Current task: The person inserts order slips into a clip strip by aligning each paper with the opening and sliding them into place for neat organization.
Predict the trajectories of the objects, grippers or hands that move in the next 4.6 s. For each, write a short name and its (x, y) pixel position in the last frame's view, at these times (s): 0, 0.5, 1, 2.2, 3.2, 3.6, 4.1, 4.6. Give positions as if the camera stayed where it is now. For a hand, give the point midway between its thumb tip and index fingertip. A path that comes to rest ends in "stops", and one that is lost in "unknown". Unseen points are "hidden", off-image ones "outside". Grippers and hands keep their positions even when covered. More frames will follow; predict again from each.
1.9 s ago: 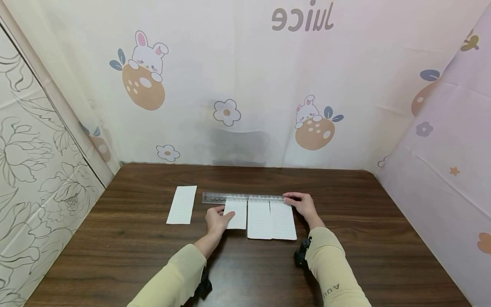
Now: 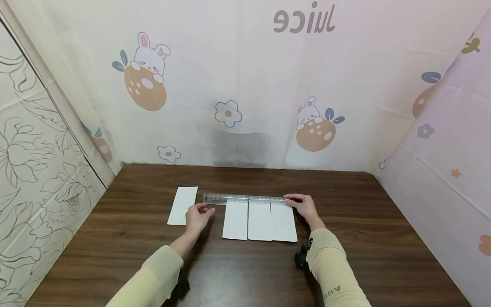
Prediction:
left hand: (217, 208) (200, 204) (190, 203) (187, 206) stops

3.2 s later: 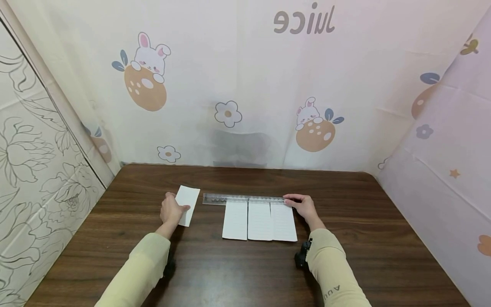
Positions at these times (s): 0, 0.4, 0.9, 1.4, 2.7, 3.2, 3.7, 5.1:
white paper order slip: (186, 206) (187, 206) (186, 206) (185, 206) (193, 215) (201, 219) (206, 217) (212, 213)
left hand: (187, 203) (187, 204) (185, 203) (186, 203) (194, 214) (201, 216) (207, 215) (213, 212)

